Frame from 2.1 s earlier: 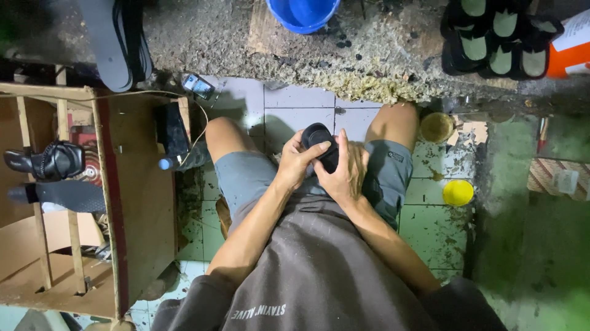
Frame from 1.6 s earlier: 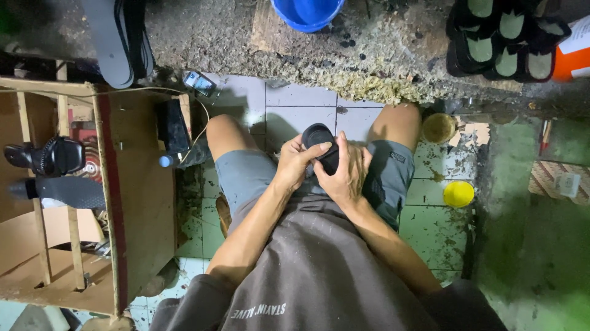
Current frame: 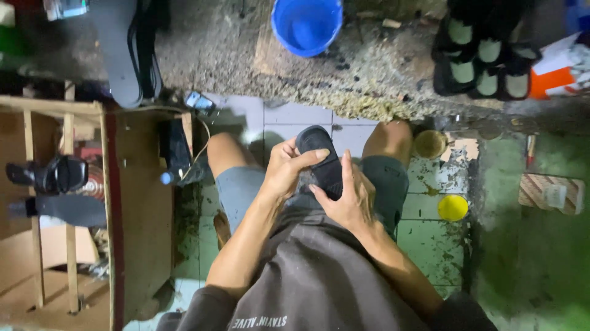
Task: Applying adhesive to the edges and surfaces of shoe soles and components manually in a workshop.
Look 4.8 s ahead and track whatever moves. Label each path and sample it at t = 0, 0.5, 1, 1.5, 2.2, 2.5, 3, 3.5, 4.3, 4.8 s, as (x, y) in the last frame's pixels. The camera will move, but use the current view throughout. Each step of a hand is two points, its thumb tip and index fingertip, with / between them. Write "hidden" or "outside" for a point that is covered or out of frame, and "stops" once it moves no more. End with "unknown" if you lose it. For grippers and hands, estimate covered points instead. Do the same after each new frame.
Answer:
black sole with heel attached: (322, 164) (424, 62) outside outside outside stops
black heel block with pale green face: hidden hidden hidden hidden hidden hidden hidden (450, 44) (278, 162) (259, 165)
black heel block: hidden hidden hidden hidden (457, 81) (412, 62) (396, 70) (413, 41) stops
left hand: (324, 155)/(317, 149) (343, 128)/(356, 58) (362, 186)/(366, 178) (347, 177)/(350, 173) (312, 182)/(310, 173) (320, 165)/(335, 170) (312, 176)/(320, 173) (312, 176)/(320, 174) (280, 167)/(280, 152) (273, 178)/(251, 157)
right hand: (311, 183)/(346, 149) (382, 117)/(556, 15) outside outside (432, 91)/(509, 57) (409, 95)/(463, 59) (397, 88)/(410, 34) (453, 38)/(497, 12) (297, 134)/(296, 84) (323, 25)/(316, 17)

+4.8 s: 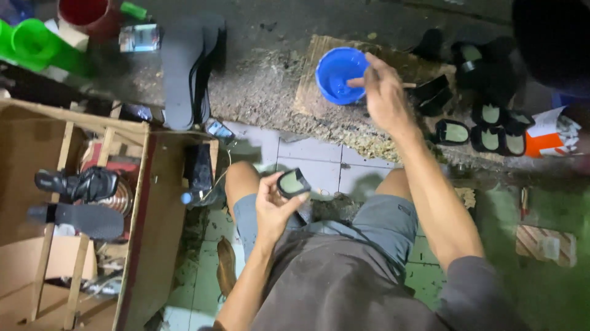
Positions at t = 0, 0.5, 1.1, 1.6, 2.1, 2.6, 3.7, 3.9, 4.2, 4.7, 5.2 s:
black heel block with pale green face: (292, 183) (306, 166) (314, 169) (314, 187) (307, 167) (319, 178) (365, 176) (376, 172) (383, 172) (351, 188) (351, 188)
flat black shoe sole: hidden hidden hidden (194, 79) (194, 79) (194, 79) (185, 76) (247, 137) (367, 209) (379, 200) (379, 198)
left hand: (305, 196)/(286, 175) (324, 181)/(293, 161) (322, 186)/(302, 155) (311, 207)/(319, 172) (285, 163)/(316, 162) (306, 161)/(320, 183) (204, 142)/(198, 120) (233, 166)/(233, 154) (334, 169)/(342, 166) (354, 203)/(347, 170) (357, 196)/(351, 172)
right hand: (365, 71)/(355, 65) (314, 189)/(308, 154) (317, 200)/(305, 164) (342, 212)/(305, 186) (382, 225)/(338, 202) (318, 204)/(307, 165) (369, 192)/(389, 142) (387, 186)/(399, 142) (388, 187)/(413, 151) (352, 200)/(385, 185) (354, 200)/(378, 185)

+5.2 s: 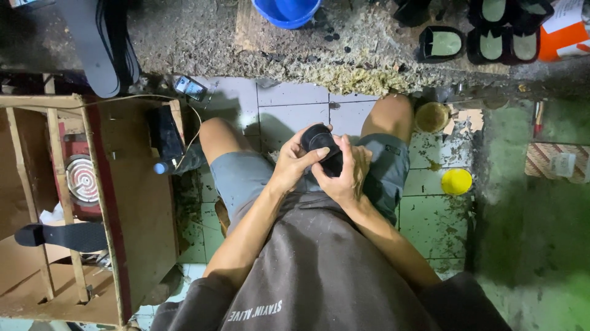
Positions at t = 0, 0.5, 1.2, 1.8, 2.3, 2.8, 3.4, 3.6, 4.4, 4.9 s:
black heel block with pale green face: (319, 142) (316, 141) (313, 140) (310, 134) (308, 127) (308, 127) (290, 133) (285, 130) hidden hidden
flat black shoe sole: (329, 160) (324, 155) (321, 156) (321, 155) (315, 149) (315, 149) (306, 150) (302, 149) (310, 49) outside
left hand: (328, 150)/(320, 122) (320, 143)/(315, 127) (323, 148)/(318, 142) (320, 141)/(316, 137) (280, 108)/(307, 118) (273, 111)/(305, 118) (253, 119)/(288, 117) (244, 120)/(281, 117) (293, 125)/(297, 126) (289, 128)/(293, 128)
right hand: (325, 155)/(346, 136) (313, 155)/(340, 130) (317, 155)/(339, 133) (308, 164)/(343, 131) (303, 163)/(334, 118) (304, 162)/(337, 120) (304, 156)/(324, 123) (300, 157)/(314, 116) unknown

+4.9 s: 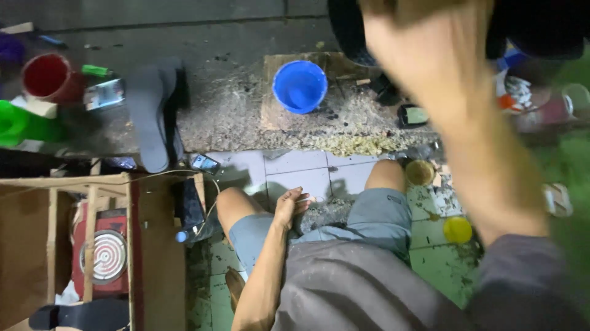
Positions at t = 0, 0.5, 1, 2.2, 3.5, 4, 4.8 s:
flat black shoe sole: (352, 32) (372, 52) stops
black heel block with pale green face: (413, 116) (409, 119) (326, 207) (284, 187) (295, 199) stops
left hand: (301, 190)/(302, 190) (309, 196)/(311, 205) (305, 191)/(345, 207) (300, 196)/(267, 185) (295, 220)/(290, 184) (293, 217)/(300, 184) (281, 179)/(304, 191)
right hand: (369, 91)/(391, 53) (409, 138)/(418, 86) (328, 221)/(313, 173) (297, 200)/(279, 184) (314, 226)/(279, 197) (340, 237)/(297, 223) (309, 232)/(285, 200)

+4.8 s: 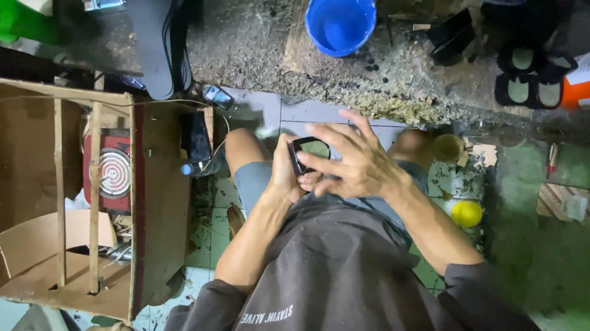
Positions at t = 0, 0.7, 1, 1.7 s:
black heel block with pale green face: (311, 154) (361, 152) (359, 145) (403, 152)
flat black shoe sole: (155, 46) (155, 46) (147, 40) (253, 162)
left hand: (300, 133)/(323, 151) (192, 110)/(173, 71) (185, 112)/(184, 91) (234, 145)/(236, 139)
right hand: (320, 202)/(299, 160) (355, 170)/(389, 108) (365, 165)/(383, 114) (410, 170)/(424, 127)

